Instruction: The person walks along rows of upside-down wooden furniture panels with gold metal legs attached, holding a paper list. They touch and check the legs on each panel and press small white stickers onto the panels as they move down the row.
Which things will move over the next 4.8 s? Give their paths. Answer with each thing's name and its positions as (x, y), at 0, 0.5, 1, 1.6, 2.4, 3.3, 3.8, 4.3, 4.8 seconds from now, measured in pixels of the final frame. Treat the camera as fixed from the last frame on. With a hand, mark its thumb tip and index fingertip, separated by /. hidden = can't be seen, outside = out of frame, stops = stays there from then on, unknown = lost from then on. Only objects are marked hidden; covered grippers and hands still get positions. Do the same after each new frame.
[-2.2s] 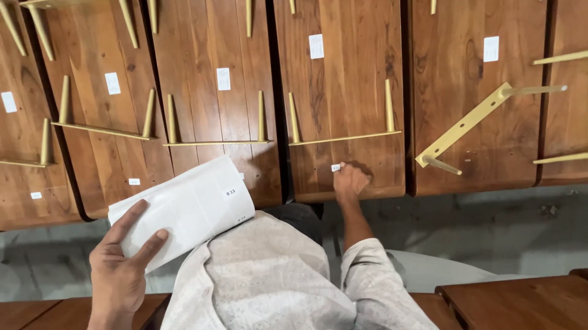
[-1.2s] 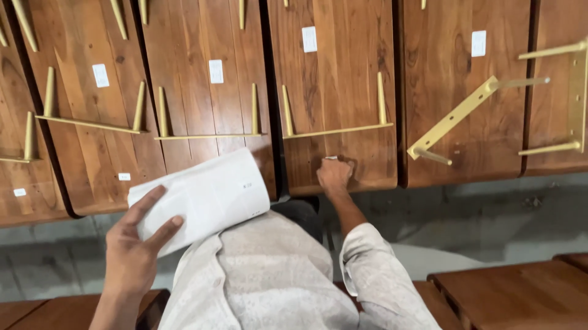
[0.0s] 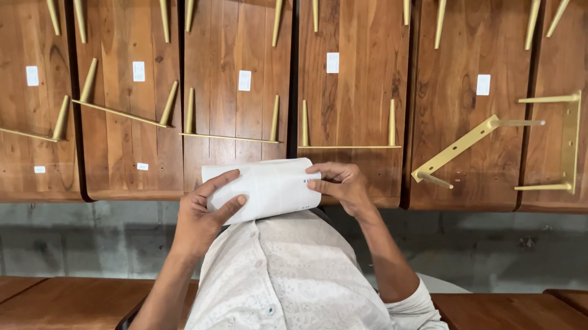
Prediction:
white sticker backing sheet: (262, 189) (263, 189) (245, 194) (245, 197) (247, 197) (256, 199) (263, 201) stops
small white sticker: (308, 181) (321, 176) (359, 153) hidden hidden hidden hidden hidden hidden
left hand: (244, 199)/(240, 175) (247, 201)/(239, 178) (228, 205)/(219, 184) (228, 210)/(220, 190) (232, 211)/(223, 191) (239, 213)/(231, 194) (246, 214)/(238, 195) stops
right hand: (310, 185)/(308, 172) (325, 179)/(329, 173) (364, 156)/(363, 154) (362, 153)/(365, 152) (360, 153)/(374, 140) (353, 154)/(360, 146) (355, 152)/(363, 149) (350, 153)/(361, 148) (354, 150)/(362, 147)

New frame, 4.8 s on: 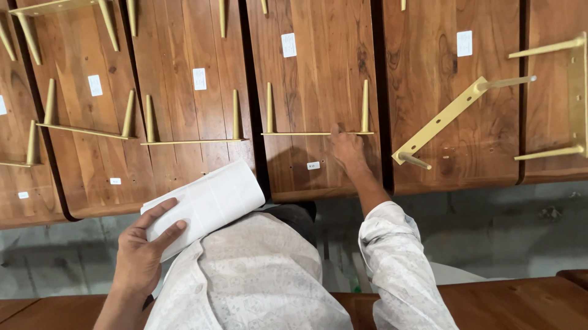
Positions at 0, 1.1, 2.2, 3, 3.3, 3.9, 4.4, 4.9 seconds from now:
white sticker backing sheet: (206, 206) (210, 207) (158, 156) (302, 172) (332, 189) (370, 183) (405, 156) (417, 144)
gold two-leg bracket: (317, 134) (319, 133) (268, 139) stops
gold two-leg bracket: (441, 120) (441, 120) (441, 120) (427, 126) (432, 135) (441, 132) (492, 119) (492, 119)
small white sticker: hidden hidden hidden (351, 158) (372, 169) (416, 168) (463, 151) (495, 128)
left hand: (182, 225)/(177, 204) (187, 226)/(182, 204) (128, 177)/(129, 154) (280, 189)/(260, 167) (313, 210)/(289, 192) (356, 205)/(329, 184) (381, 179)/(352, 156) (394, 178)/(368, 125)
right hand: (329, 137)/(337, 133) (330, 142)/(336, 121) (355, 248)/(348, 251) (478, 89)/(479, 82) (487, 87)/(494, 93) (494, 90)/(500, 92) (484, 80)/(488, 67) (484, 147)/(471, 114)

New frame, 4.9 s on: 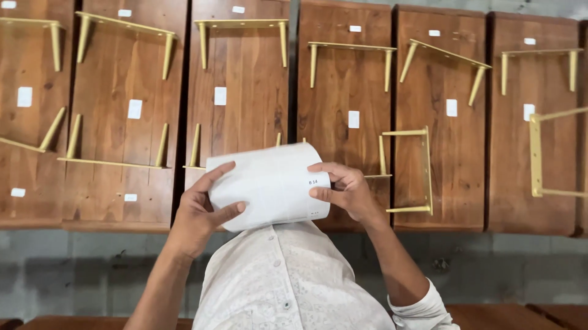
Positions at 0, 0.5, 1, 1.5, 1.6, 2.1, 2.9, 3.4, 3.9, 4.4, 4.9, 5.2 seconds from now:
white sticker backing sheet: (268, 186) (267, 192) (243, 199) (223, 199) (227, 200) (233, 207) (239, 212) (248, 211) (260, 210) (268, 210) stops
gold two-leg bracket: (369, 176) (369, 176) (369, 176) (369, 176) (369, 176) (361, 178) (356, 173) (347, 171) (347, 170) (343, 170) stops
small white sticker: (313, 182) (315, 196) (355, 190) (359, 181) (361, 180) (360, 180) hidden hidden hidden hidden hidden hidden
small white sticker: (314, 214) (291, 212) (273, 210) (260, 209) (262, 211) (269, 215) (274, 218) (283, 216) (294, 216) (303, 213) stops
left hand: (245, 208)/(235, 169) (244, 207)/(243, 172) (224, 210)/(218, 180) (207, 209)/(203, 183) (210, 212)/(206, 184) (218, 221)/(212, 194) (225, 227)/(218, 200) (236, 227)/(226, 202) (249, 227)/(238, 203) (258, 228)/(247, 204) stops
right hand: (313, 194)/(310, 171) (315, 199)/(318, 189) (356, 191)/(359, 187) (359, 183)/(367, 181) (359, 181)/(368, 180) (357, 182)/(368, 180) (348, 176)/(366, 173) (357, 182)/(359, 177) (349, 174)/(357, 177) (357, 182)/(359, 176) (348, 175)/(358, 176) (351, 176)/(357, 177)

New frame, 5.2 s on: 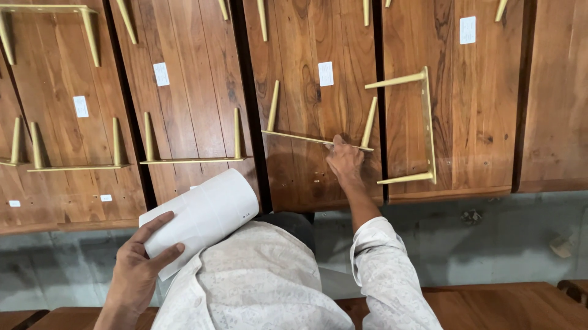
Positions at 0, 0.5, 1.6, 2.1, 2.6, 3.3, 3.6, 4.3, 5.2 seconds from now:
white sticker backing sheet: (200, 218) (201, 223) (207, 215) (181, 221) (185, 222) (194, 217) (194, 219) (190, 206) (188, 207)
small white sticker: (246, 215) (245, 219) (249, 207) (332, 184) (333, 173) stops
left hand: (182, 247)/(173, 217) (181, 251)/(173, 219) (186, 242)/(182, 213) (166, 243)/(160, 218) (170, 246)/(164, 220) (178, 243)/(172, 217) (176, 242)/(167, 219) (168, 229)/(163, 205) (157, 240)/(156, 216)
right hand: (330, 146)/(337, 146) (342, 154)/(346, 137) (260, 206)/(262, 196) (335, 183)/(336, 179) (337, 173)/(340, 170) (336, 170)/(340, 169) (340, 172)/(346, 177) (336, 172)/(335, 179) (339, 172)/(338, 175)

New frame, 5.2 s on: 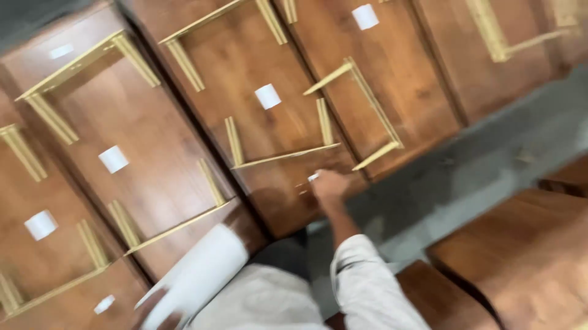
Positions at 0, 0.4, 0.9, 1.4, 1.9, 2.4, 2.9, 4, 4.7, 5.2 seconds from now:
white sticker backing sheet: (195, 275) (194, 280) (196, 282) (186, 284) (188, 275) (205, 262) (247, 215) (344, 189) (336, 197) (310, 208)
gold two-leg bracket: (376, 103) (376, 103) (376, 103) (376, 103) (376, 103) (376, 103) (369, 104) (392, 88) stops
left hand: (178, 323)/(166, 300) (181, 321)/(170, 296) (180, 320)/(168, 296) (171, 318)/(159, 294) (169, 310)/(163, 280) (179, 289)/(175, 255) (233, 244)/(221, 223) (343, 213)/(315, 199) (336, 223)/(310, 207) (306, 240)/(284, 221)
right hand: (318, 178)/(319, 181) (316, 186)/(319, 185) (326, 174)/(328, 180) (306, 194)/(310, 194) (301, 243)/(303, 245) (319, 249)/(323, 255) (378, 131)/(388, 131) (386, 92)/(384, 103) (406, 125)/(426, 107) (379, 143)/(393, 123)

